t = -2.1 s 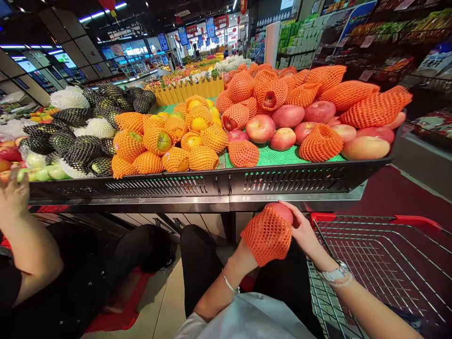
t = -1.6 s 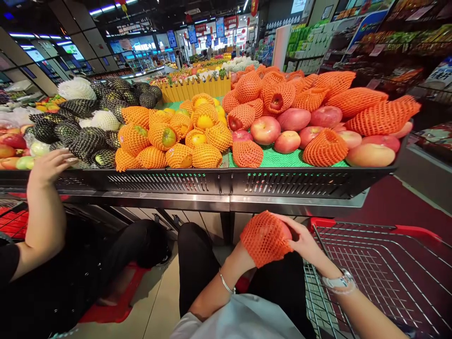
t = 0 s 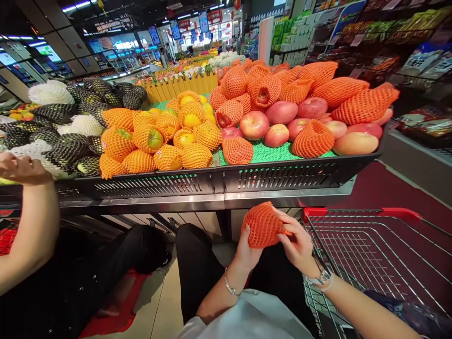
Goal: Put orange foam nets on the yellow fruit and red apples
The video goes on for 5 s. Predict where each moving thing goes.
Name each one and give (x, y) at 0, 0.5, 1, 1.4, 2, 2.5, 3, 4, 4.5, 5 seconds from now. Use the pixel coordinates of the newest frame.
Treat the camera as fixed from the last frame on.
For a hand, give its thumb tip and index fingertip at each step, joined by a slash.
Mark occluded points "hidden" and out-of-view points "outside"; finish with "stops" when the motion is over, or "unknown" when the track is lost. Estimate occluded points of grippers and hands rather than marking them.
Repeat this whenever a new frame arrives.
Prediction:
red-yellow apple: (264, 224) (275, 224) (270, 216) (270, 227) (275, 228) (267, 219) (298, 197) (278, 138) stops
orange foam net: (263, 225) (273, 225) (269, 216) (269, 225) (274, 226) (266, 219) (289, 196) (276, 143) stops
left hand: (249, 222)/(261, 213) (274, 237)/(252, 204) (263, 232)/(259, 203) (288, 261)/(257, 208) (285, 250)/(256, 206) (268, 231)/(264, 210) (268, 234)/(263, 221) (231, 212)/(232, 202) (242, 217)/(245, 209) (239, 222)/(244, 217)
right hand: (279, 231)/(276, 230) (283, 210)/(272, 206) (290, 206)/(268, 203) (278, 208)/(257, 212) (273, 214)/(264, 211) (261, 243)/(278, 201) (283, 208)/(303, 176) unknown

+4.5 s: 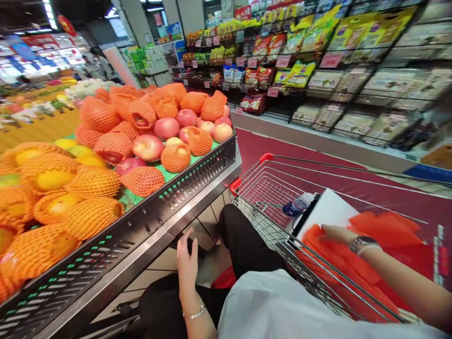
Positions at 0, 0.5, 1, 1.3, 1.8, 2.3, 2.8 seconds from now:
orange foam net: hidden (306, 213) (197, 261) (187, 244) (188, 233) (197, 240) (195, 244)
left hand: (194, 238)/(193, 228) (192, 247)/(193, 237) (202, 260)/(191, 259) (177, 259)/(178, 272) (182, 249)/(182, 247) (190, 250)/(190, 243) (201, 249)/(190, 241)

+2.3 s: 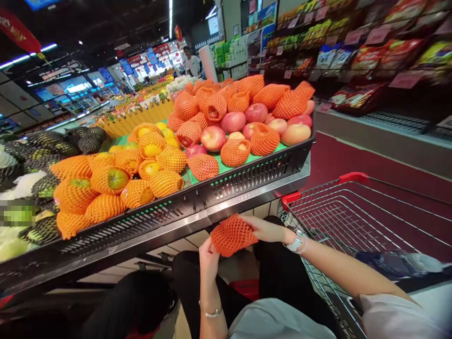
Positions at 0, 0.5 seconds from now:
left hand: (224, 240)/(225, 232) (234, 244)/(226, 232)
right hand: (237, 239)/(225, 227) (239, 230)/(236, 227)

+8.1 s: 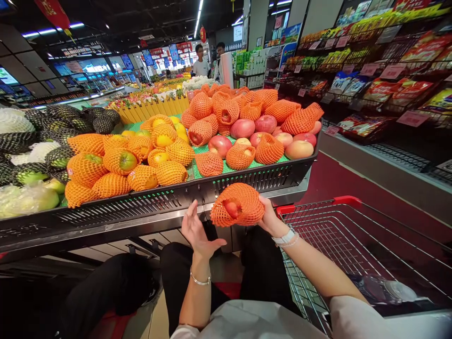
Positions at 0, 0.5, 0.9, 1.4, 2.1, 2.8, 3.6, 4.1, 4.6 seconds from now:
orange foam net: (237, 205) (231, 213) (231, 213) (228, 210) (227, 205) (212, 222) (223, 225) (229, 224) (224, 227)
pinkish red apple: (238, 205) (230, 213) (231, 213) (226, 209) (227, 205) (214, 217) (223, 219) (229, 223) (224, 226)
left hand: (226, 244)/(186, 215) (244, 234)/(199, 207) (247, 232)/(215, 201) (239, 233)/(196, 199) (216, 237)/(206, 198) (203, 228)/(206, 217) (44, 187)/(59, 176) (97, 191)/(104, 188) (237, 246)/(203, 212)
right hand: (255, 193)/(237, 191) (245, 202)/(228, 201) (253, 212)/(229, 211) (248, 203)/(222, 204) (231, 221)/(239, 188) (232, 234)/(232, 231) (243, 224)/(237, 224) (247, 224)/(229, 208) (247, 221)/(229, 198)

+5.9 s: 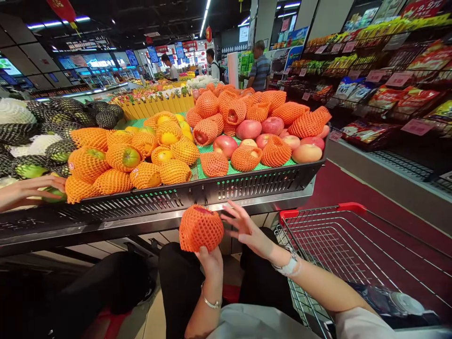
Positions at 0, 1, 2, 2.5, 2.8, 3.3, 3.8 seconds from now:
orange foam net: (201, 229) (203, 135) (206, 141) stops
pinkish red apple: (202, 227) (204, 135) (206, 141) stops
orange foam net: hidden hidden hidden hidden hidden (235, 230) (216, 221)
left hand: (221, 242)/(192, 222) (197, 234)/(187, 217) (195, 219)/(197, 212) (197, 218)/(200, 213) (196, 221)/(200, 216) (217, 242)/(214, 223) (207, 227)/(203, 229)
right hand: (238, 236)/(227, 204) (197, 141)/(211, 124) unknown

